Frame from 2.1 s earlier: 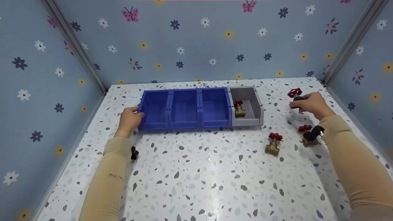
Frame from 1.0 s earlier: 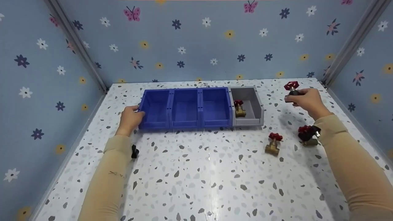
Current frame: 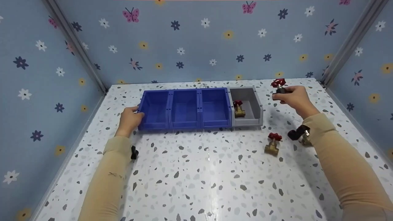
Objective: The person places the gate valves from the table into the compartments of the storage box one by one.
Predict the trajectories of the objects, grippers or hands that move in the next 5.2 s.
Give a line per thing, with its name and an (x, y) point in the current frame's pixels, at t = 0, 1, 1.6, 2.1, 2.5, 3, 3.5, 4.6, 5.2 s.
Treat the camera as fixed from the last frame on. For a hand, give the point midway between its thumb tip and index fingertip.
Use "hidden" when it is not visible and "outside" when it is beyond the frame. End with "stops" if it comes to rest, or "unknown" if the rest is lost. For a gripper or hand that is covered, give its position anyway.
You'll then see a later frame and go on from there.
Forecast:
black gate valve with red handwheel: (280, 88) (268, 86) (261, 86) (255, 88) (249, 88) (242, 89) (235, 91) (221, 92) (215, 94)
right hand: (273, 89) (260, 89) (253, 90) (248, 91) (243, 91) (234, 92) (227, 93) (215, 95) (209, 97)

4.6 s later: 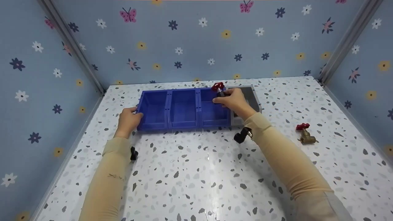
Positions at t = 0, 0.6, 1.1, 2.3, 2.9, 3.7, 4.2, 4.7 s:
black gate valve with red handwheel: (220, 91) (214, 93) (212, 96) (209, 100) (208, 104) (209, 107) stops
right hand: (214, 94) (208, 96) (205, 97) (205, 100) (204, 103) (204, 104) (204, 102) (205, 100)

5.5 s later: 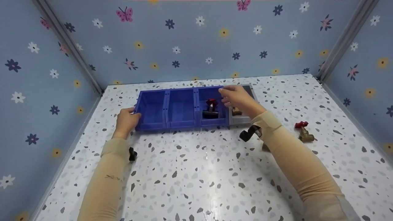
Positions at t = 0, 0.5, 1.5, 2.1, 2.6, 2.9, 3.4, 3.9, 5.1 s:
brass gate valve with red handwheel: (304, 132) (304, 132) (304, 132) (304, 132) (304, 132) (304, 132) (304, 132) (302, 132) (293, 127)
right hand: (217, 86) (234, 87) (259, 96) (273, 108) (286, 114) (291, 117) (298, 123) (298, 133) (289, 130)

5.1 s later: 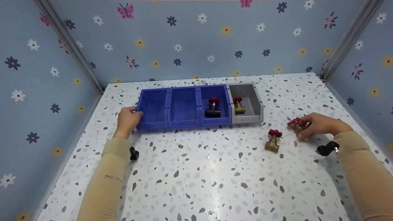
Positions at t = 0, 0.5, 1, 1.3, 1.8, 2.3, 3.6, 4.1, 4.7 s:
brass gate valve with red handwheel: (297, 127) (298, 123) (298, 117) (297, 116) (295, 111) (293, 109) (285, 100) (280, 97) (275, 96)
right hand: (292, 130) (291, 125) (291, 120) (289, 118) (286, 114) (285, 112) (278, 103) (273, 99) (266, 98)

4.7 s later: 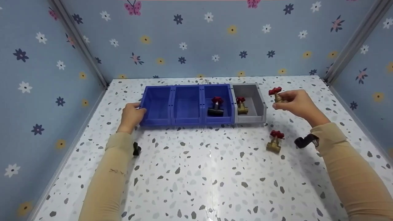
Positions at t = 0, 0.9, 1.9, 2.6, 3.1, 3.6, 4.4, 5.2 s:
brass gate valve with red handwheel: (278, 97) (268, 93) (254, 92) (244, 92) (238, 89) (231, 88) (221, 87) (212, 87)
right hand: (269, 99) (259, 95) (246, 94) (236, 94) (230, 90) (223, 91) (214, 90) (204, 89)

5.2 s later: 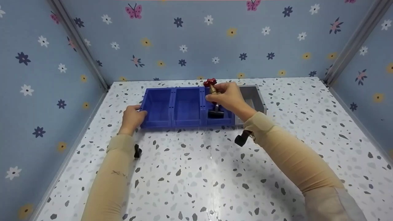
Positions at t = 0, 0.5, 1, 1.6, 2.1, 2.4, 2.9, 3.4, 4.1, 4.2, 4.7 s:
brass gate valve with red handwheel: (212, 89) (205, 89) (200, 91) (196, 92) (190, 96) (187, 97) (185, 99) (183, 101) (182, 103) stops
right hand: (204, 91) (197, 90) (191, 94) (187, 93) (181, 96) (179, 97) (176, 99) (175, 101) stops

